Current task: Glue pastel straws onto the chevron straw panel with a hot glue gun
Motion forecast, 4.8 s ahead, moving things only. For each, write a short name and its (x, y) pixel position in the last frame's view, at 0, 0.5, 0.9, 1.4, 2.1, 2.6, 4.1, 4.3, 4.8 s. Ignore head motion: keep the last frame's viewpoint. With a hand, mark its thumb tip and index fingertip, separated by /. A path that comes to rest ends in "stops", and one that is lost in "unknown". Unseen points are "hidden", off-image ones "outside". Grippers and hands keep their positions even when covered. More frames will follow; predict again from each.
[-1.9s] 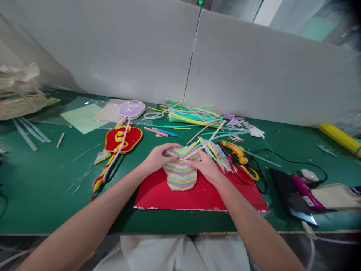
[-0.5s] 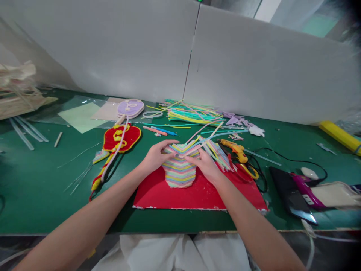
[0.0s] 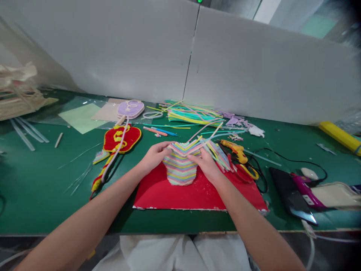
pastel chevron straw panel: (182, 164) (181, 163) (181, 165) (181, 172) (183, 176) (180, 176) stops
left hand: (176, 149)/(178, 143) (174, 146)/(176, 143) (177, 149)/(178, 147) (178, 157)/(178, 153) (184, 178)/(192, 162) (179, 166)/(188, 157) (166, 149)/(169, 148) (166, 150)/(169, 149) (162, 148)/(166, 147)
right hand: (187, 155)/(187, 145) (191, 151)/(187, 146) (197, 146)/(190, 145) (211, 140)/(212, 135) (238, 131)/(239, 126) unknown

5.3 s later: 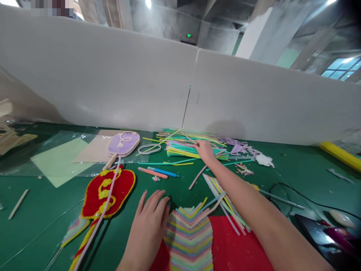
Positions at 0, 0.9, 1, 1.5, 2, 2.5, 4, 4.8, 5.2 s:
lilac straw: hidden hidden hidden hidden (191, 145) (196, 160) (240, 173) (249, 182) (251, 180)
blue pen: (164, 172) (164, 172) (164, 172) (164, 172) (164, 172) (164, 172) (160, 166) (167, 161) (170, 159)
dusty pink straw: (201, 172) (201, 172) (201, 172) (201, 172) (201, 172) (201, 172) (201, 172) (201, 172) (217, 159)
teal straw: (163, 163) (163, 163) (163, 163) (163, 163) (163, 163) (163, 163) (183, 180) (202, 147) hidden
left hand: (166, 206)/(170, 202) (167, 206)/(171, 201) (167, 207)/(171, 202) (166, 207)/(172, 202) (166, 205)/(171, 201) (169, 205)/(173, 199) (188, 174)/(185, 169) (197, 154)/(196, 149) (204, 164)/(203, 158)
right hand: (192, 147)/(194, 143) (194, 153)/(193, 149) (195, 153)/(193, 151) (197, 146)/(198, 144) (195, 146)/(196, 141) (197, 161)/(198, 162) (244, 173)/(239, 173) (252, 183)/(247, 181) (255, 181)/(248, 179)

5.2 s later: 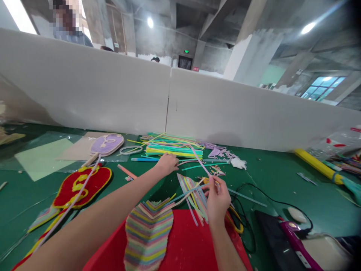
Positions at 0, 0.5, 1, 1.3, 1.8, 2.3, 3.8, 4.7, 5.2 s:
lilac straw: (210, 178) (198, 181) (174, 197) (172, 199) (168, 197) (162, 207) (169, 232) (181, 223) (181, 224)
dusty pink straw: (191, 161) (178, 162) stops
left hand: (179, 166)/(179, 160) (171, 165)/(170, 165) (144, 185)/(151, 185) (141, 195)/(148, 194) (139, 193)/(145, 190) (148, 205)/(153, 200) (134, 217)/(138, 212) (133, 213)/(135, 217) (134, 214)/(134, 217)
right hand: (211, 178)/(210, 178) (198, 180)/(197, 181) (181, 192)/(180, 192) (200, 182)/(199, 175) (192, 187)/(192, 182) (161, 207)/(158, 208) (166, 225)/(163, 225) (175, 214)/(174, 214) (175, 214)/(174, 214)

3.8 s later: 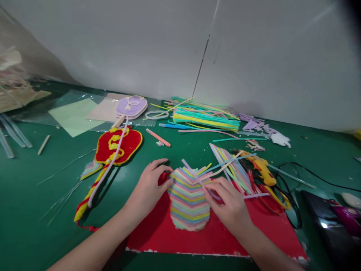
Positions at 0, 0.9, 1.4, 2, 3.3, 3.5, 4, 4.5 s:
lilac straw: (213, 196) (224, 190) (225, 191) (210, 196) (207, 197) (208, 197) (206, 200) (204, 199)
left hand: (171, 178)/(173, 174) (171, 174)/(171, 178) (171, 175)/(171, 178) (169, 169)/(171, 172) (172, 173)/(173, 175) (174, 175)/(176, 174) (182, 186)/(182, 188) (186, 191)/(187, 194)
right hand: (208, 189)/(205, 189) (217, 181)/(215, 181) (217, 181)/(215, 181) (206, 194)/(202, 195) (203, 197)/(201, 201) (203, 196)/(200, 198) (206, 201)/(200, 200) (205, 202)/(203, 200)

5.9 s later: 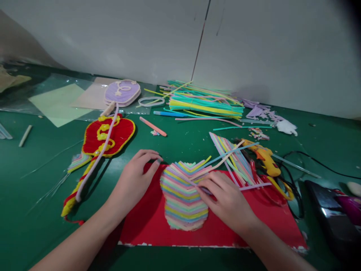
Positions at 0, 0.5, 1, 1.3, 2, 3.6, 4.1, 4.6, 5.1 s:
lilac straw: (208, 192) (205, 190) (205, 191) (205, 190) (248, 138) (208, 131) stops
pale mint green straw: hidden hidden hidden hidden hidden hidden hidden (204, 81) (241, 118)
left hand: (160, 160)/(162, 162) (169, 173)/(172, 166) (175, 169)/(174, 167) (175, 169)/(174, 167) (173, 169)/(173, 164) unknown
right hand: (200, 187)/(198, 189) (199, 188)/(197, 189) (197, 190)/(196, 191) (198, 189)/(197, 190) (252, 142)/(247, 140) (212, 92)/(214, 88) (207, 90)/(210, 86) (220, 87)/(223, 81) (244, 132)/(238, 127)

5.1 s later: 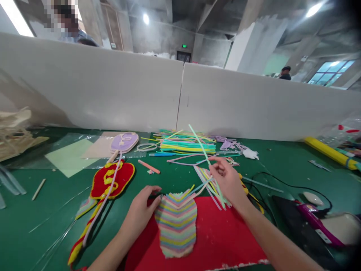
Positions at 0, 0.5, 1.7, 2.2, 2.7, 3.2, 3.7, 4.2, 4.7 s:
pale mint green straw: (206, 157) (233, 187) (212, 218) (246, 172) (265, 146) (277, 129) (197, 209) (193, 215) (194, 215)
left hand: (159, 196)/(161, 192) (158, 194)/(161, 194) (162, 197)/(164, 197) (164, 201)/(164, 200) (163, 201)/(163, 199) (164, 200)/(163, 200) (164, 200)/(163, 200) (161, 195)/(163, 198) (163, 203)/(164, 201)
right hand: (209, 166)/(207, 162) (226, 191)/(220, 187) (229, 215)/(207, 204) unknown

